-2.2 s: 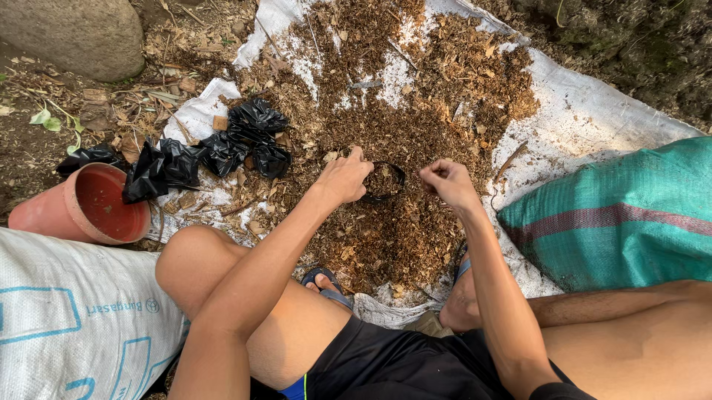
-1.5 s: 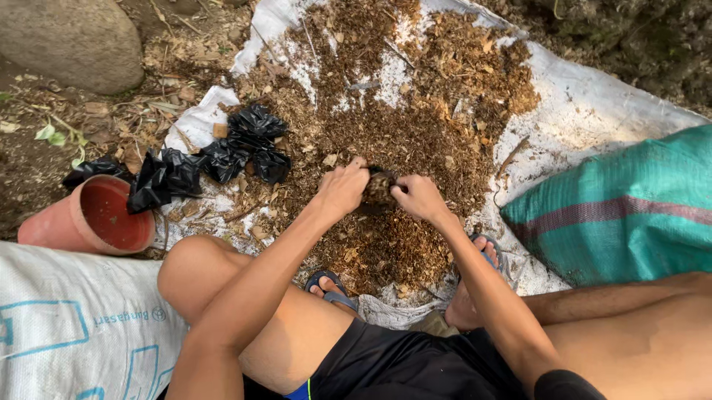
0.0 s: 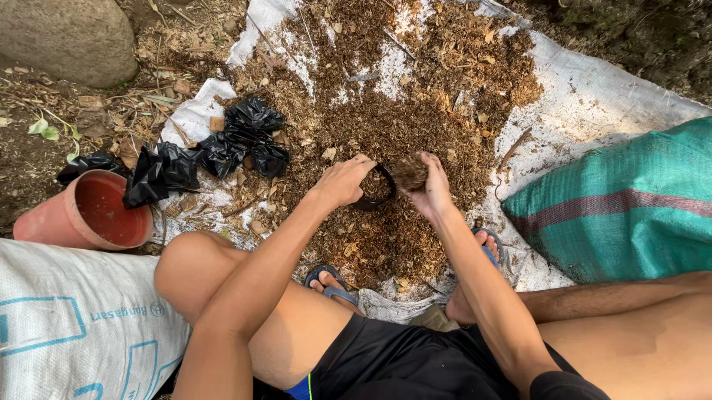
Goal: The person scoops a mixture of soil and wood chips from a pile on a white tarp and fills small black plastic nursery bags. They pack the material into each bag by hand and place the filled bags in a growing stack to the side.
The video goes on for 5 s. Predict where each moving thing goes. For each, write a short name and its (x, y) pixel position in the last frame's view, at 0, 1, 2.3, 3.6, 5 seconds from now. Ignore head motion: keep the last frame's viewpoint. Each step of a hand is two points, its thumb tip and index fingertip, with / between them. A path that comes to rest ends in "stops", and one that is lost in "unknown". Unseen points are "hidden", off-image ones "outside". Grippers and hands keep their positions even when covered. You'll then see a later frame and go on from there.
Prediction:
black nursery bag filled with soil mix: (375, 186) (371, 215) (375, 197) (369, 208) (366, 204)
left hand: (347, 187)/(372, 163) (350, 207)/(338, 216) (359, 207)/(353, 189) (357, 201)/(344, 193) (347, 202)/(339, 192)
right hand: (423, 159)/(419, 157) (387, 208)/(395, 212) (414, 213)/(414, 204) (379, 226)/(377, 216) (386, 191)/(400, 202)

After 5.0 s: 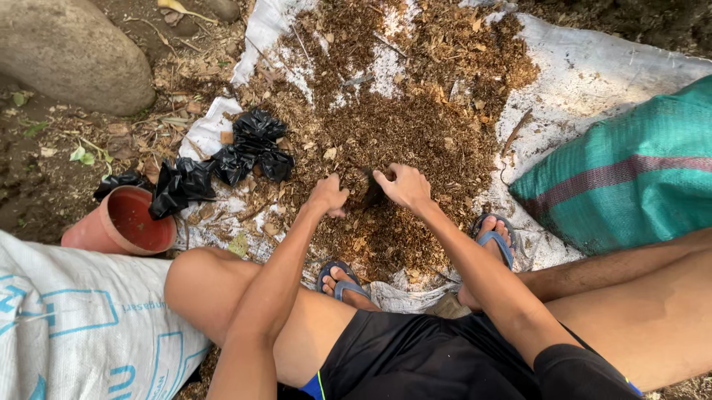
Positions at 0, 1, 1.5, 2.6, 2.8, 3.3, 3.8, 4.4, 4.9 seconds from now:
left hand: (341, 190)/(334, 182) (347, 177)/(337, 169) (346, 192)/(346, 199) (360, 184)/(344, 162) (361, 176)/(344, 171) (356, 173)/(346, 178) (353, 199)/(342, 175) (344, 174)/(341, 177) (353, 208)/(343, 214)
right hand: (376, 175)/(391, 185) (385, 194)/(393, 203) (403, 174)/(401, 183) (391, 190)/(381, 167) (395, 200)/(387, 173) (395, 198)/(398, 195) (378, 182)/(373, 171) (371, 191)/(363, 181) (376, 192)/(374, 186)

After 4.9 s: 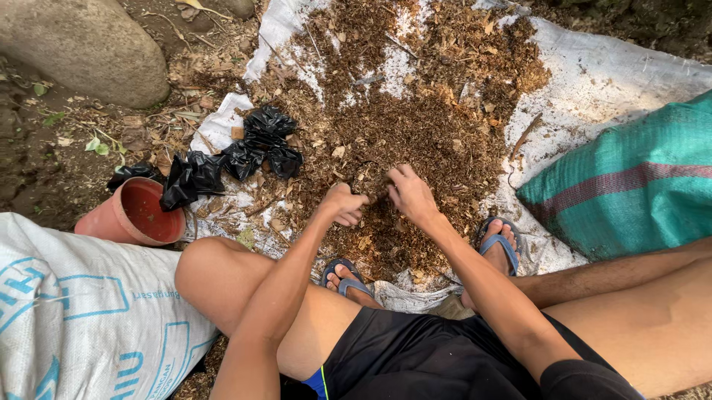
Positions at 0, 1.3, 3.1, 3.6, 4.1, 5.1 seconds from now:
black nursery bag filled with soil mix: (372, 182) (325, 176) outside outside stops
left hand: (366, 201)/(356, 208) (288, 190)/(294, 200) outside outside outside (298, 186)/(283, 180)
right hand: (390, 186)/(388, 180) (425, 158)/(420, 148) unknown

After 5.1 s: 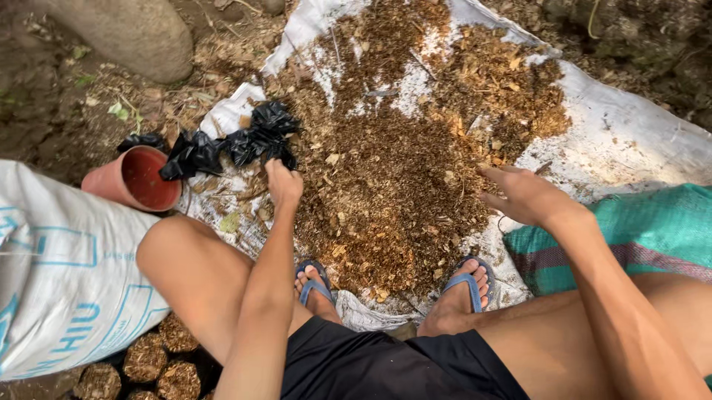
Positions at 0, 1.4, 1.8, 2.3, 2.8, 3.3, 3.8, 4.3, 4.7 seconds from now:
empty black plastic nursery bag: hidden (454, 189) (499, 168) (436, 164) (431, 123) (428, 89) (426, 84) (439, 88) (447, 97)
left hand: (297, 170)/(287, 160) (481, 207)/(480, 183) (510, 224)/(525, 205) (505, 209)/(532, 195) (421, 126)/(408, 117) (399, 92)/(405, 77) (414, 105)/(411, 102) (422, 101)/(418, 97) (410, 88)/(417, 67)
right hand: (483, 197)/(483, 169) (476, 183)/(472, 167) (529, 167)/(532, 153) (457, 168)/(456, 156) (439, 147)/(429, 139) (445, 125)/(443, 105) (440, 117)/(433, 103) (447, 118)/(444, 114) (460, 107)/(453, 101)

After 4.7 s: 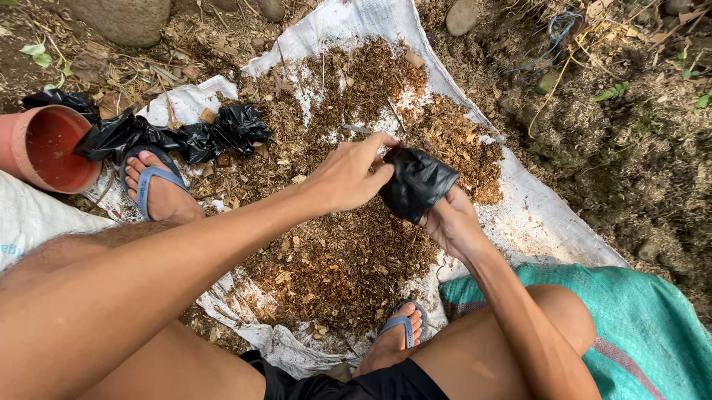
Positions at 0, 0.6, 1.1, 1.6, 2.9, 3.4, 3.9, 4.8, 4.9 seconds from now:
empty black plastic nursery bag: (416, 183) (419, 200) (408, 209) (430, 214) (424, 185) (449, 176) (434, 166) (440, 193) (426, 203)
left hand: (384, 171)/(389, 147) (384, 186)/(382, 182) (388, 177)/(377, 187) (410, 189)/(408, 182) (376, 154)/(374, 157) (404, 161)/(398, 174) (388, 140)/(383, 158) (378, 176)/(374, 181) (388, 169)/(385, 167)
right hand: (425, 193)/(417, 185) (408, 225)/(404, 212) (406, 237)/(402, 220) (420, 224)/(418, 210) (459, 184)/(448, 179) (492, 176)/(453, 175) (483, 182)/(472, 190) (483, 175)/(478, 173) (459, 196)/(457, 195)

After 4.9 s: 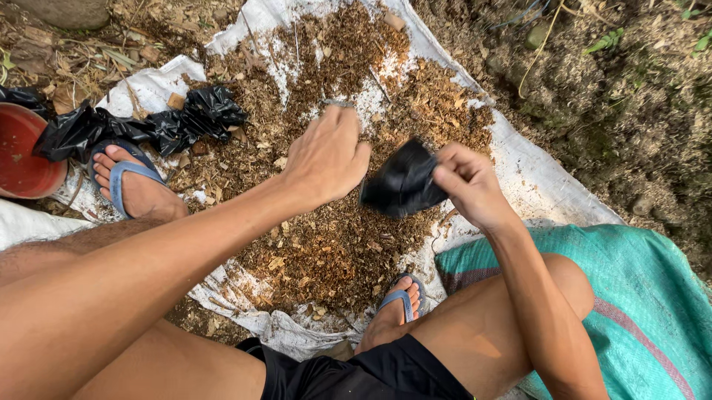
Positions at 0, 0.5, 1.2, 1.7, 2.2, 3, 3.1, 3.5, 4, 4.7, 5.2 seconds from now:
empty black plastic nursery bag: (405, 181) (415, 230) (413, 238) (409, 239) (441, 233) (398, 225) (384, 206) (381, 170) (367, 159) (309, 105) (310, 98)
left hand: (363, 147)/(359, 146) (406, 175)/(395, 182) (411, 178)/(397, 193) (411, 182)/(399, 195) (415, 193)/(406, 202) (399, 174)/(373, 192) (384, 163)/(358, 179) (344, 176)/(348, 164) (357, 185)/(372, 178) (279, 89)/(284, 88) (276, 88)/(283, 74)
right hand: (438, 171)/(436, 170) (439, 177)/(438, 183) (442, 184)/(426, 202) (442, 202)/(434, 204) (457, 180)/(454, 185) (425, 195)/(430, 198) (413, 199)/(416, 195) (380, 205)/(375, 178) (376, 198)/(373, 193) (379, 172)/(409, 166) (323, 177)/(333, 165)

